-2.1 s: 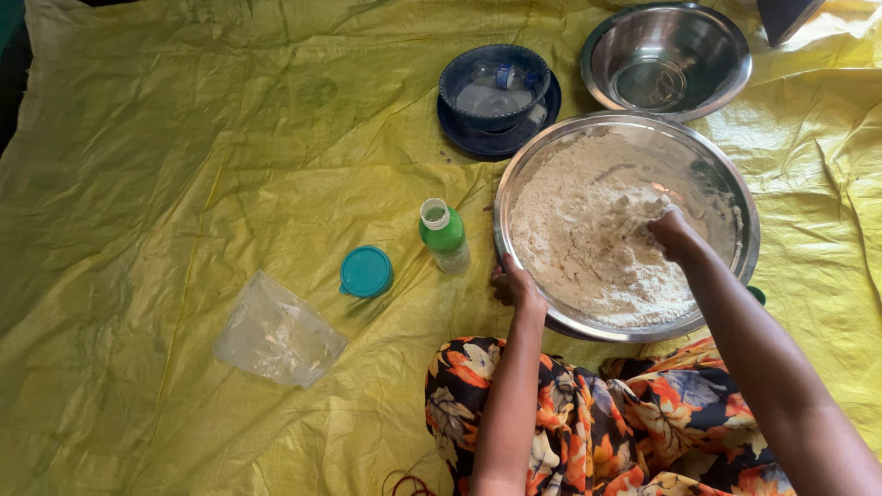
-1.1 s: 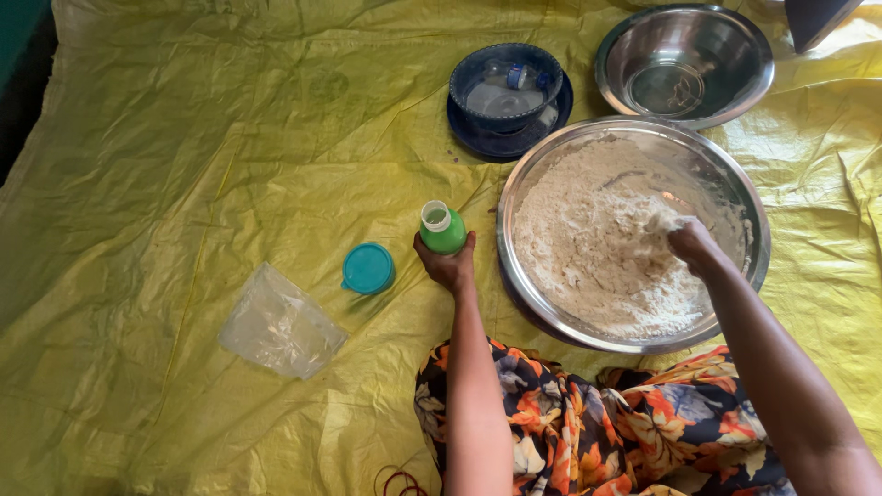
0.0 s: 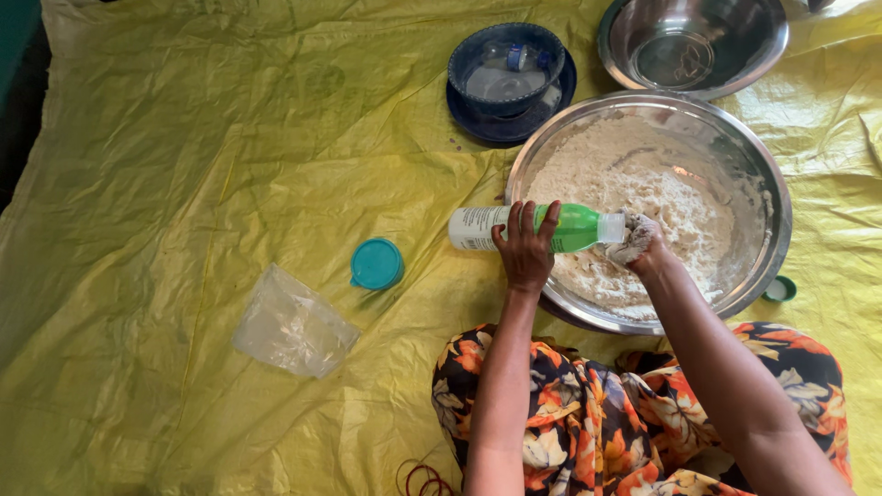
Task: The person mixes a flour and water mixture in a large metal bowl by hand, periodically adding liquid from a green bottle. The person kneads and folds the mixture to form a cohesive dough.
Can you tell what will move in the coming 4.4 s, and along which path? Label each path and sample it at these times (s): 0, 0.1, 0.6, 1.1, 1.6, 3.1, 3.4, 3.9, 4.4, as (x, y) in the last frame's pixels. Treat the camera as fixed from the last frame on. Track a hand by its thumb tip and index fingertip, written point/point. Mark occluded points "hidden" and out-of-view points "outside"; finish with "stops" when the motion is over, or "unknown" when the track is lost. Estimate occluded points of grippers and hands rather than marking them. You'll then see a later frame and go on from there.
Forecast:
green and white plastic bottle: (535, 227) (537, 227) (536, 222) (535, 220) (536, 219) (506, 228) (522, 228) (537, 228) (541, 224)
left hand: (542, 232)/(556, 201) (545, 228)/(561, 200) (546, 222)/(564, 198) (546, 221)/(565, 196) (542, 221)/(552, 192) (529, 232)/(501, 196) (529, 237)/(536, 197) (540, 233)/(563, 204) (544, 229)/(567, 202)
right hand: (635, 216)/(617, 210) (632, 214)/(615, 207) (632, 219)/(616, 211) (633, 217)/(620, 209) (622, 208)/(605, 203) (606, 219)/(603, 213) (629, 205)/(614, 212) (630, 220)/(619, 216) (628, 213)/(619, 208)

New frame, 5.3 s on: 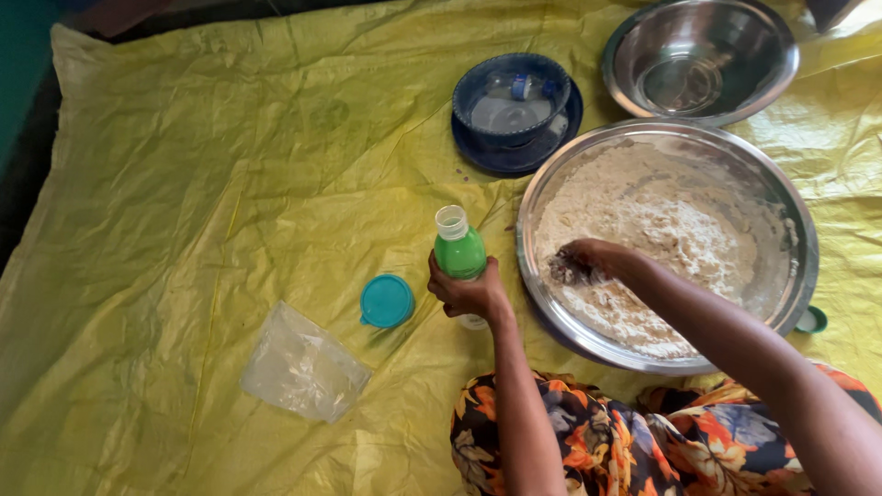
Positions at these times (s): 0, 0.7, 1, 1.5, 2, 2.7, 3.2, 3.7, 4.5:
crumbly flour dough mixture: (652, 256) (652, 262) (651, 260) (643, 256) (638, 263) (639, 265) (643, 261) (644, 257) (634, 251)
left hand: (488, 259)/(436, 254) (488, 251)/(436, 257) (500, 258)/(444, 274) (555, 276)/(499, 270) (542, 295)/(508, 269) (529, 288)/(506, 265) (543, 287)/(512, 268) (542, 281)/(507, 267) (537, 287)/(513, 263)
right hand: (562, 249)/(554, 261) (715, 178)/(724, 186) (703, 208)/(715, 194) (690, 225)/(723, 194) (652, 156)/(683, 161) (552, 235)/(573, 217) (635, 277)/(630, 261) (685, 186)/(694, 182) (538, 211)/(542, 185)

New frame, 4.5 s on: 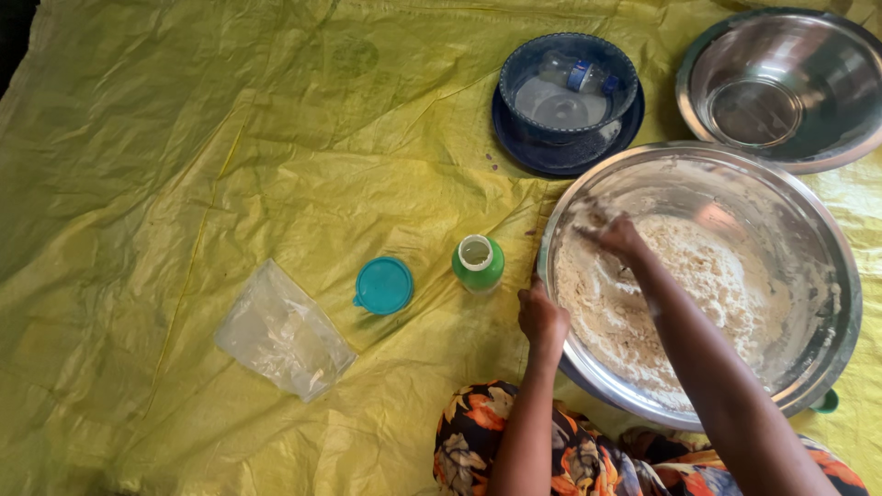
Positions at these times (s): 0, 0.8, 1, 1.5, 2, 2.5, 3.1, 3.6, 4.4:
left hand: (552, 307)/(532, 275) (559, 305)/(537, 275) (559, 307)/(536, 277) (551, 305)/(531, 277) (555, 304)/(534, 280) (571, 301)/(538, 275) (570, 297)/(539, 274) (554, 298)/(540, 289) (560, 302)/(540, 289)
right hand: (574, 226)/(585, 197) (644, 334)/(630, 303) (655, 325)/(657, 299) (655, 288)/(671, 281) (677, 292)/(679, 292) (687, 272)/(693, 275) (730, 226)/(739, 209) (606, 245)/(614, 224) (674, 298)/(671, 278)

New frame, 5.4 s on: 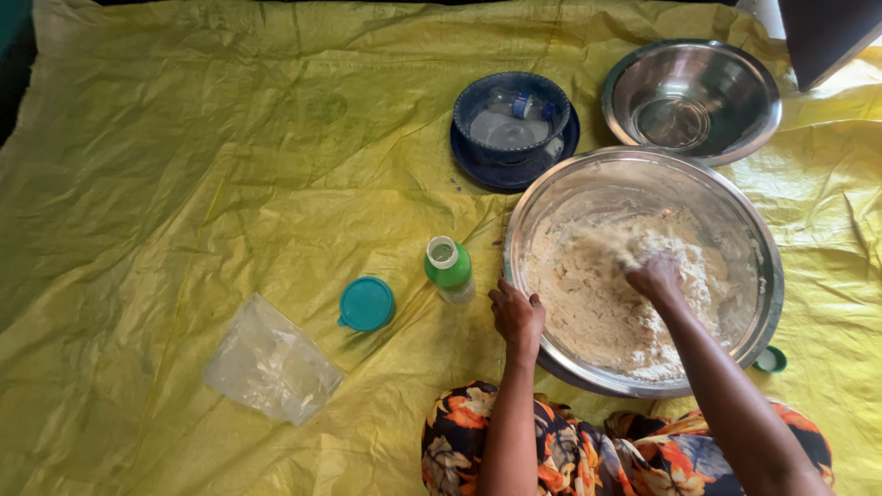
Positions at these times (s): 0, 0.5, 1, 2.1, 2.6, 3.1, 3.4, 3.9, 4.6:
left hand: (535, 295)/(498, 280) (533, 295)/(496, 280) (521, 305)/(501, 292) (517, 305)/(494, 279) (526, 298)/(495, 280) (537, 293)/(497, 275) (528, 306)/(508, 297) (522, 305)/(510, 296) (519, 300)/(513, 284)
right hand: (611, 262)/(631, 243) (634, 278)/(653, 257) (646, 281)/(656, 282) (590, 282)/(588, 250) (629, 243)/(639, 242) (650, 221)/(656, 233) (628, 246)/(644, 233) (590, 220)/(607, 228) (548, 305)/(540, 296)

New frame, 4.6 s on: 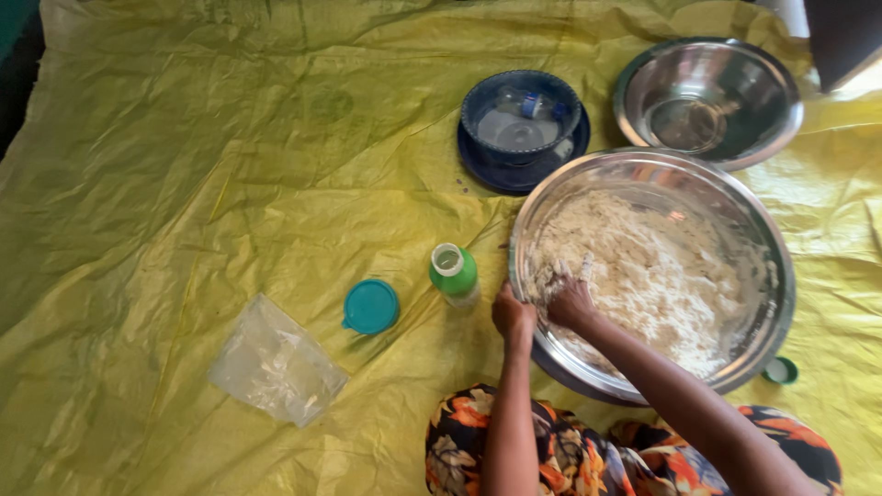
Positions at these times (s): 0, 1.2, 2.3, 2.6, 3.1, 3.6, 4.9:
large steel mixing bowl: (650, 274) (653, 261) (639, 255) (642, 256) (636, 259) (642, 261) (648, 255)
crumbly flour dough mixture: (642, 282) (638, 274) (624, 271) (629, 270) (614, 267) (621, 276) (625, 264)
left hand: (523, 300)/(517, 284) (527, 298)/(521, 297) (523, 288)/(513, 290) (521, 295)/(507, 289) (524, 299)/(508, 290) (526, 290)/(514, 295) (532, 293)/(532, 296)
right hand: (552, 305)/(544, 297) (546, 306)/(545, 290) (612, 225)/(615, 193) (665, 233)/(670, 203) (674, 255)/(672, 247) (698, 208)/(702, 191) (639, 281)/(643, 268)

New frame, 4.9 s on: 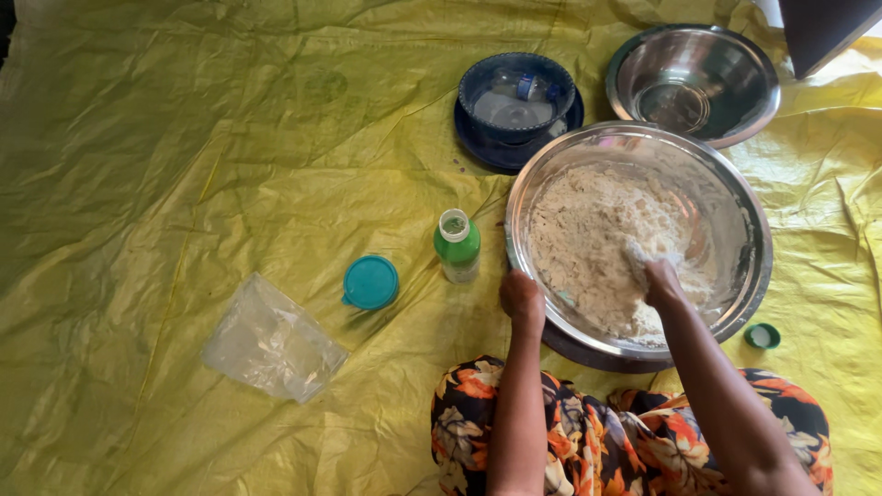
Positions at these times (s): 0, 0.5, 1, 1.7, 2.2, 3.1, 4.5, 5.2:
green and white plastic bottle: (458, 247) (458, 247) (458, 247) (458, 247) (458, 247) (458, 247) (454, 240) (544, 266)
left hand: (525, 279)/(525, 282) (521, 277)/(523, 280) (532, 280)/(517, 276) (530, 280)/(515, 277) (525, 283)/(511, 280) (519, 283)/(505, 283) (484, 245)/(429, 233) (548, 272)/(558, 239)
right hand: (628, 269)/(632, 256) (641, 212)/(666, 196) (664, 276)/(674, 278) (590, 219)/(605, 203) (594, 270)/(592, 255) (650, 261)/(637, 235) (679, 258)/(671, 267) (649, 265)/(635, 259)

